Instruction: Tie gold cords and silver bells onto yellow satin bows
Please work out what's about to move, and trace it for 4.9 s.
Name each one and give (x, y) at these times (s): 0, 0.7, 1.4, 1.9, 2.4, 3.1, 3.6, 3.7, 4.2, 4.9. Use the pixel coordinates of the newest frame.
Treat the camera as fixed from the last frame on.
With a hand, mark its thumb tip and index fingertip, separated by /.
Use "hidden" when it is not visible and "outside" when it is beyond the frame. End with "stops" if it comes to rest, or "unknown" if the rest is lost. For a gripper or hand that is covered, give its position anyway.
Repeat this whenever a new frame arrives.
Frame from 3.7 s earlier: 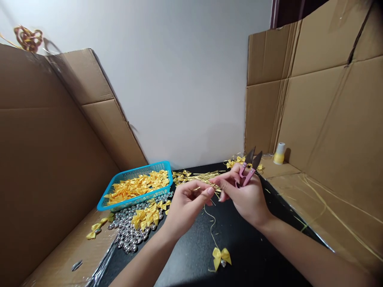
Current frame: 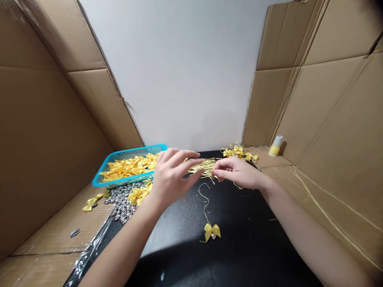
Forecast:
short gold cord: (208, 165) (205, 166) (209, 160) (207, 160) (207, 163) (207, 163) (207, 167) (210, 167) (211, 171) (216, 243)
left hand: (202, 167)/(202, 162) (198, 166)/(193, 174) (200, 164)/(200, 166) (202, 163)/(201, 161) (204, 166)/(203, 164) (205, 166)/(204, 165) (206, 168)/(205, 168) (206, 168)/(205, 167) (206, 168)/(204, 167) (211, 233)/(211, 228)
right hand: (213, 174)/(216, 180) (211, 168)/(212, 170) (217, 160)/(215, 161) (210, 165)/(216, 160) (211, 165)/(215, 163) (211, 165)/(214, 163) (209, 166)/(212, 165) (209, 166)/(213, 165) (209, 167)/(213, 168) (217, 237)/(222, 230)

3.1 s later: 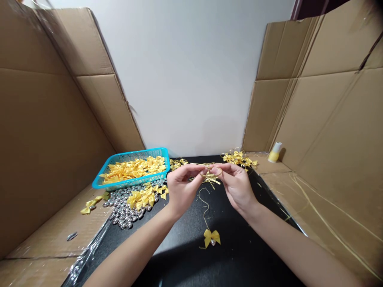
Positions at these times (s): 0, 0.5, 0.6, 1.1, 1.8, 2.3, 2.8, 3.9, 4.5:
short gold cord: (209, 168) (209, 172) (211, 172) (212, 176) (216, 250) (218, 249) (220, 254) (218, 241) (220, 247)
yellow satin bow with silver bell: (211, 238) (211, 238) (211, 238) (211, 238) (212, 237) (210, 240) (211, 238) (208, 233) (207, 229)
left hand: (206, 171)/(205, 170) (208, 173)/(207, 173) (207, 173)/(206, 172) (208, 172)/(206, 171) (210, 239)/(210, 235) (209, 242)/(210, 243) (210, 247)/(210, 244) (211, 238)/(207, 236) (213, 235)/(211, 232)
right hand: (212, 170)/(216, 168) (211, 170)/(213, 170) (210, 171)/(214, 170) (211, 172)/(214, 173) (216, 244)/(222, 237) (219, 238)/(223, 235) (221, 238)/(225, 240) (218, 235)/(220, 232) (214, 232)/(227, 231)

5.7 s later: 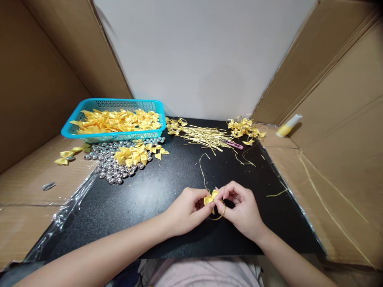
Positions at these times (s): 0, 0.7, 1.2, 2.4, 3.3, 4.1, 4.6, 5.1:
short gold cord: (218, 217) (216, 202) hidden (192, 172) (197, 194) (199, 194) (213, 215) (214, 215)
yellow satin bow with silver bell: (212, 199) (209, 196) (209, 195) (197, 173) (208, 194) (207, 192) (209, 194) (210, 197)
thin yellow sewing thread: (202, 168) (202, 168) (202, 168) (234, 181) (215, 203) (234, 192) (232, 204) (230, 201)
left hand: (215, 204)/(207, 214) (211, 197)/(205, 210) (208, 200)/(200, 211) (196, 175)/(195, 182) (209, 194)/(203, 205) (208, 190)/(202, 204) (209, 196)/(205, 207) (210, 200)/(207, 211)
right hand: (216, 200)/(226, 202) (216, 200)/(222, 212) (211, 195)/(211, 205) (312, 195)/(304, 205) (225, 192)/(231, 199) (266, 178)/(274, 193) (216, 194)/(241, 207) (217, 194)/(233, 203)

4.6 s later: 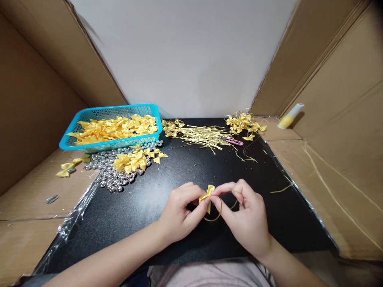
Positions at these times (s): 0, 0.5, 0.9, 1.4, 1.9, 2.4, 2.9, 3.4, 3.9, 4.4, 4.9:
short gold cord: (213, 218) (214, 219) (216, 224) (220, 219) (221, 222) (219, 221) (195, 192) (191, 186) (193, 189) (197, 185) (202, 190)
yellow satin bow with silver bell: (208, 196) (210, 200) (209, 200) (214, 196) (214, 197) (217, 203) (208, 191) (204, 186) (207, 188) (211, 183) (217, 189)
thin yellow sewing thread: (233, 205) (232, 202) (234, 208) (237, 205) (238, 205) (237, 207) (237, 210) (248, 198) (235, 193) (230, 200) (244, 195)
left hand: (208, 198)/(205, 210) (210, 203)/(207, 214) (211, 202)/(208, 211) (214, 191)/(212, 193) (223, 204)/(214, 197) (227, 204)/(226, 207) (213, 192)/(211, 194) (208, 187)/(204, 191) (212, 188)/(212, 186) (215, 183)/(216, 183) (222, 189)/(220, 191)
right hand: (215, 196)/(242, 208) (217, 196)/(233, 205) (218, 200)/(242, 212) (221, 196)/(245, 209) (222, 199)/(248, 212) (223, 201)/(247, 212) (288, 203)/(296, 202) (371, 201)/(350, 223) (270, 182)/(279, 209) (250, 183)/(263, 207) (225, 192)/(251, 198)

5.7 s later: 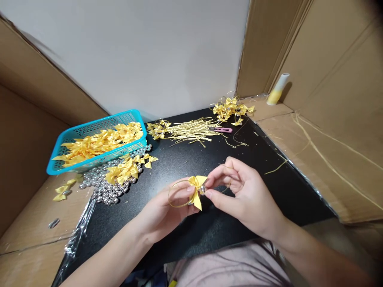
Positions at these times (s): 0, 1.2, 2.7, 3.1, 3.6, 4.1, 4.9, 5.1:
short gold cord: (178, 192) (190, 195) (185, 203) (187, 207) (186, 202) (186, 201) (194, 203) (195, 203)
yellow satin bow with silver bell: (197, 189) (201, 193) (201, 207) (203, 208) (202, 210) (202, 208) (205, 211) (206, 211)
thin yellow sewing thread: (224, 190) (237, 180) (212, 205) (213, 208) (213, 213) (214, 212) hidden hidden
left hand: (197, 189)/(191, 196) (205, 191)/(203, 197) (202, 205)/(204, 204) (204, 203)/(197, 192) (202, 207)/(194, 204) (201, 204)/(198, 203) (205, 202)/(206, 206) (206, 203)/(206, 204)
right hand: (208, 194)/(230, 188) (278, 139)/(275, 158) (216, 197)/(230, 213) (214, 200)/(229, 213) (211, 200)/(226, 211) stops

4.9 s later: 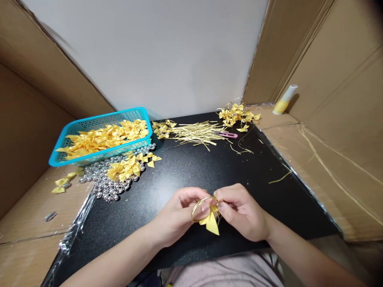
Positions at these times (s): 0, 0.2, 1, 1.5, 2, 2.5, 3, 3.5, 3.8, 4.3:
short gold cord: (200, 207) (202, 208) (192, 221) (194, 222) (195, 223) (201, 230) (190, 211) (192, 212) stops
yellow satin bow with silver bell: (211, 217) (212, 217) (210, 212) (212, 211) (213, 211) (215, 213) (209, 207) (211, 209) stops
thin yellow sewing thread: hidden hidden hidden hidden (226, 200) (225, 198) (221, 208) (220, 215) (220, 218) hidden
left hand: (212, 207)/(211, 212) (213, 209)/(212, 210) (212, 211)/(215, 199) (210, 213)/(209, 213) (212, 211)/(205, 213) (213, 213)/(207, 215) (209, 205)/(200, 202) (211, 208)/(210, 199) (211, 210)/(211, 203) (210, 210)/(208, 206)
right hand: (216, 206)/(233, 217) (215, 206)/(232, 217) (216, 204)/(227, 219) (218, 206)/(229, 219) (223, 207)/(242, 203) (214, 206)/(240, 202) (228, 189)/(238, 207) (219, 201)/(231, 216) (218, 204)/(231, 218) (217, 202)/(226, 217)

